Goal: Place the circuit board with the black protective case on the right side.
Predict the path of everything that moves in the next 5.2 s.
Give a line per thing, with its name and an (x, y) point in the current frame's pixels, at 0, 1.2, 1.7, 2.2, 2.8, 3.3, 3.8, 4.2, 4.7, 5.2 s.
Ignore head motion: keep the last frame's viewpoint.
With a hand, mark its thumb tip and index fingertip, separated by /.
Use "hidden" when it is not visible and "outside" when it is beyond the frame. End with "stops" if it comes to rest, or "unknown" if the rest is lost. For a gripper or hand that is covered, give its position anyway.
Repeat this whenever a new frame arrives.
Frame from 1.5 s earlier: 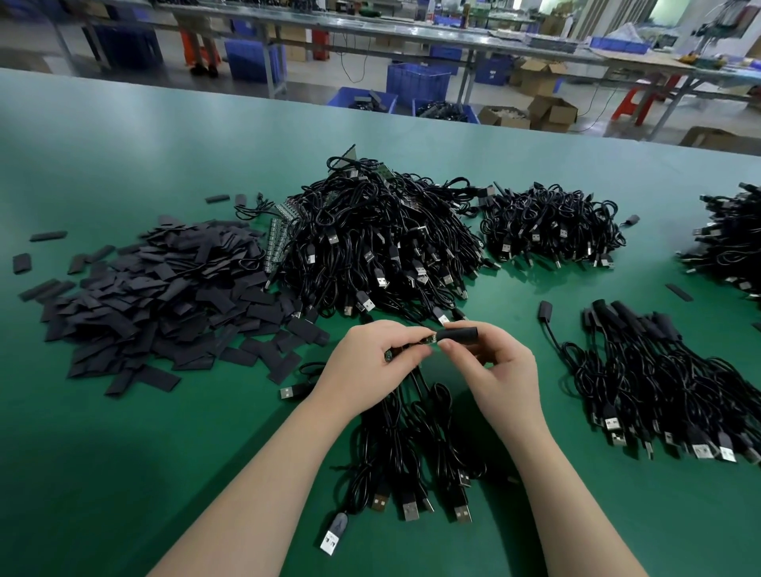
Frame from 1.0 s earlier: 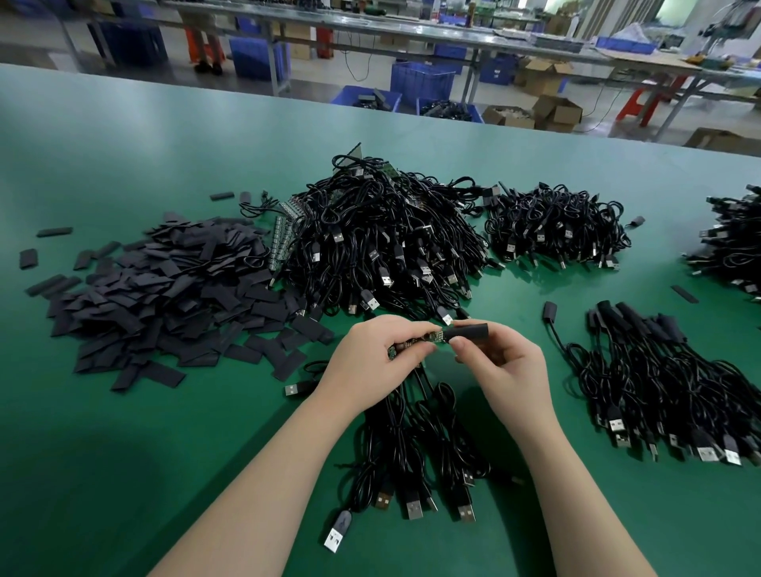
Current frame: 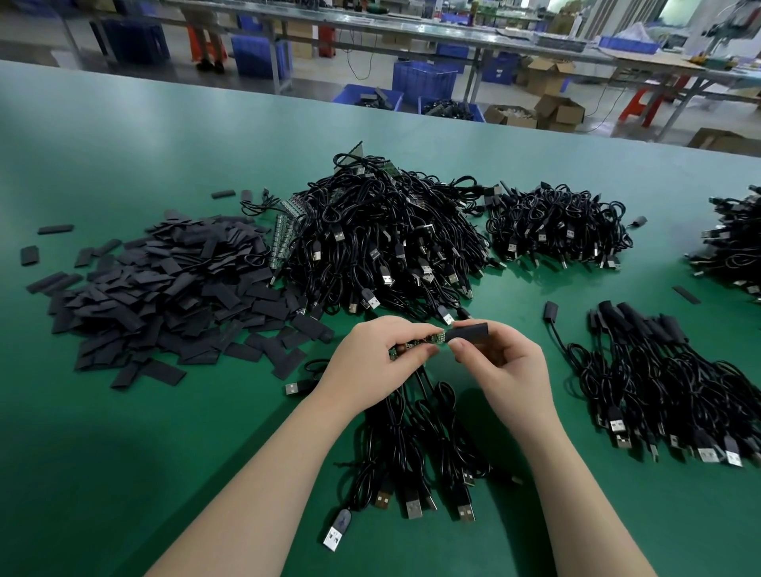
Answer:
left hand: (432, 344)/(441, 325) (432, 342)/(443, 324) (435, 342)/(446, 320) (438, 341)/(448, 316) (438, 344)/(443, 323) (437, 345)/(443, 318) (441, 349)/(448, 325) (436, 349)/(448, 317) (441, 346)/(445, 309) (432, 341)/(438, 331)

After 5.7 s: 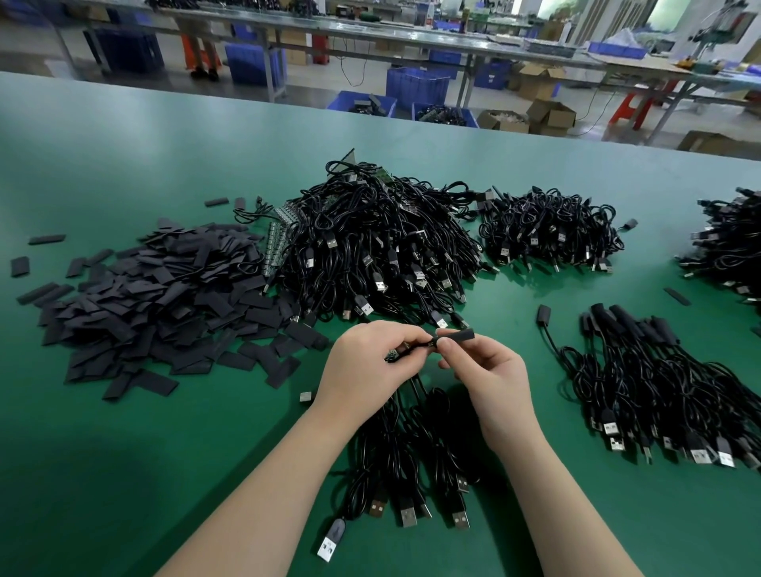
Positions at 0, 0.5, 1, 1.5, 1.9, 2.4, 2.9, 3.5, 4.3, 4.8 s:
black USB cable with small circuit board: (409, 350) (408, 350) (410, 349) (408, 351) (415, 347) (413, 338) (415, 339) (407, 346) (422, 348) (435, 334)
black protective sleeve: (455, 337) (454, 335) (458, 332) (455, 335) (452, 335) (438, 325) (441, 327) (436, 334) (471, 329) (515, 311)
left hand: (422, 347)/(432, 335) (424, 346)/(434, 340) (426, 344)/(436, 337) (418, 344)/(433, 329) (426, 344)/(435, 331) (417, 339)/(419, 320) (421, 342)/(423, 324) (424, 345)/(426, 326) (427, 358)/(435, 315) (438, 348)/(435, 305)
right hand: (438, 344)/(435, 333) (434, 343)/(433, 344) (433, 341)/(430, 339) (426, 344)/(423, 346) (436, 338)/(432, 337) (445, 333)/(456, 304) (452, 329)/(457, 303) (448, 332)/(457, 302) (445, 332)/(436, 350) (452, 322)/(449, 318)

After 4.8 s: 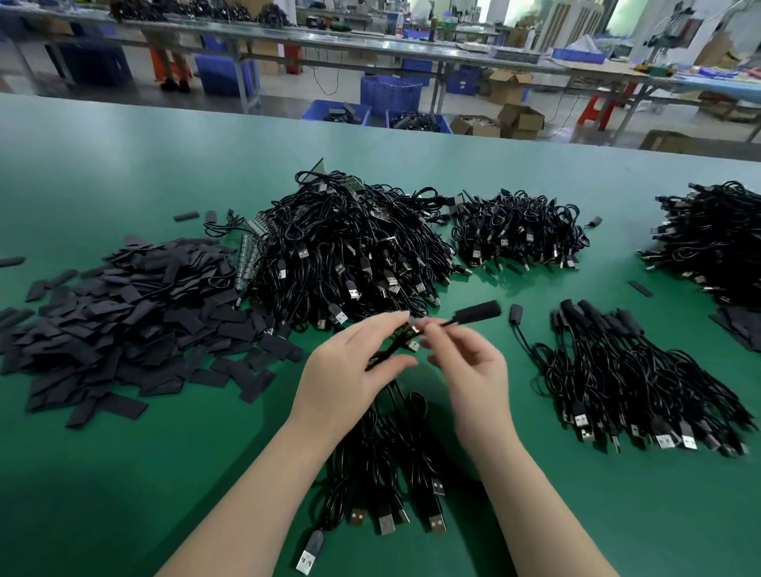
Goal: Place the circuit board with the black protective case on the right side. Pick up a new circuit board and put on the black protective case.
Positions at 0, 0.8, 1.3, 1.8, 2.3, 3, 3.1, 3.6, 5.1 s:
black USB cable with small circuit board: (402, 340) (540, 412) (546, 427) (554, 383) stops
black protective sleeve: (477, 313) (530, 326) (531, 324) (541, 321) stops
left hand: (410, 353)/(405, 311) (377, 343)/(393, 311) (358, 328)/(371, 303) (366, 340)/(377, 329) (385, 355)/(386, 345) (397, 359)/(371, 303) (397, 360)/(371, 302) (393, 362)/(371, 327) (383, 317)/(377, 290)
right hand: (422, 327)/(418, 323) (549, 358)/(543, 356) (528, 371)/(543, 355) (453, 351)/(453, 324) (390, 367)/(398, 356) (399, 353)/(399, 345) (399, 353)/(398, 345) (400, 355)/(403, 346) (474, 280)/(508, 274)

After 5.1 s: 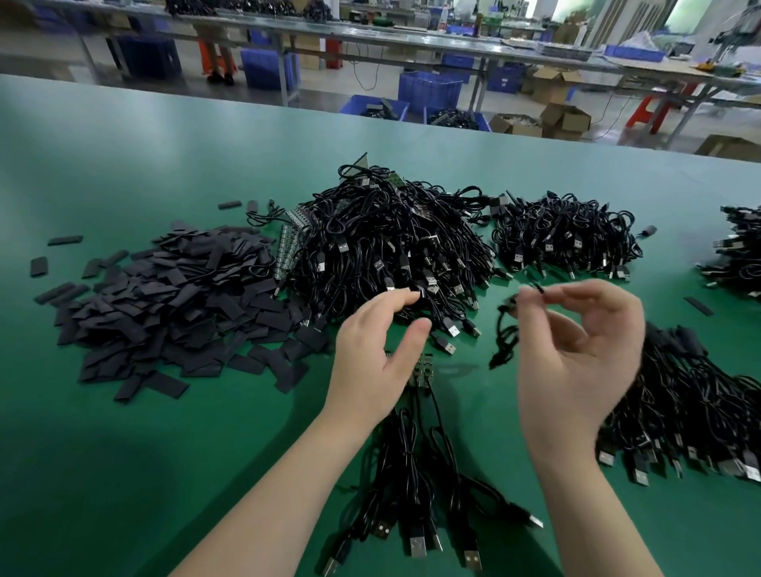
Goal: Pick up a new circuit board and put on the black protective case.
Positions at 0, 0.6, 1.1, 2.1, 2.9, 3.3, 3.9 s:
black USB cable with small circuit board: (511, 321) (438, 355) (411, 346) (403, 350) (413, 350) stops
black protective sleeve: hidden hidden hidden (420, 275) (475, 332) (464, 335) (459, 334)
left hand: (426, 317)/(420, 289) (435, 356)/(441, 342) (429, 343)/(431, 324) (425, 344)/(429, 326) (433, 348)/(431, 324) (429, 352)/(435, 335) (429, 354)/(437, 335)
right hand: (530, 286)/(573, 282) (451, 341)/(458, 329) (265, 334)/(260, 320) (410, 290)/(421, 256) (468, 339)/(476, 326) (454, 341)/(466, 327) (449, 343)/(461, 321)

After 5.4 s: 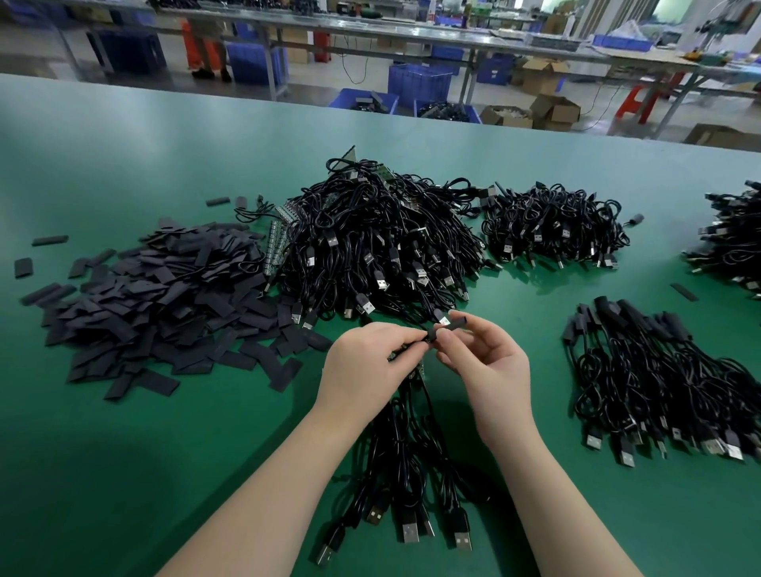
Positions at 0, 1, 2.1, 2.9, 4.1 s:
black USB cable with small circuit board: (407, 346) (407, 349) (411, 340) (400, 348) (506, 310)
black protective sleeve: (448, 327) (449, 325) (431, 324) (432, 334) (514, 227)
left hand: (422, 343)/(425, 330) (425, 344)/(424, 334) (415, 342)/(419, 320) (424, 343)/(425, 322) (394, 307)/(392, 276)
right hand: (440, 335)/(445, 318) (441, 333)/(448, 318) (427, 343)/(444, 295) (442, 337)/(443, 309) (498, 317)/(495, 305)

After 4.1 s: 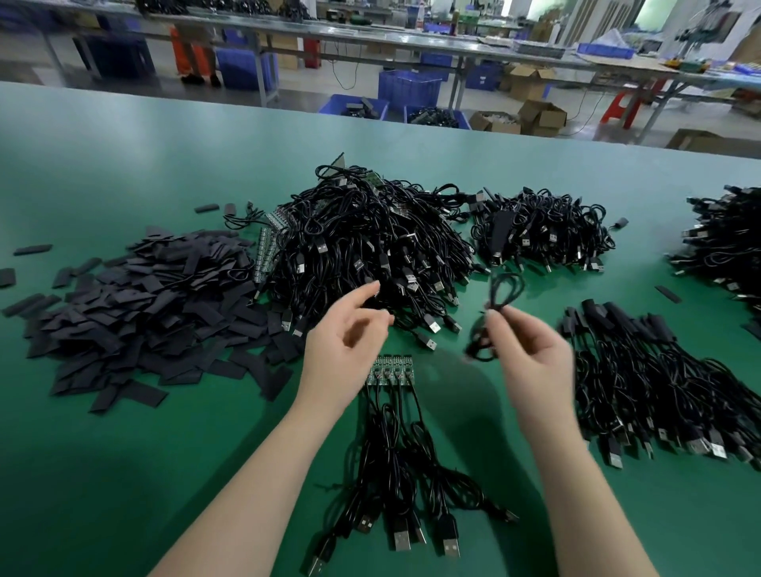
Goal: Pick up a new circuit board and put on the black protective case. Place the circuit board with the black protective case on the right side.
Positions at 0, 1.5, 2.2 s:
black USB cable with small circuit board: (493, 315) (564, 378) (564, 378)
black protective sleeve: (501, 233) (548, 322) (548, 322)
left hand: (384, 314)/(381, 283) (417, 353)/(401, 314) (416, 356)/(396, 330)
right hand: (487, 322)/(483, 310) (419, 358)/(419, 350) (423, 349)/(424, 356)

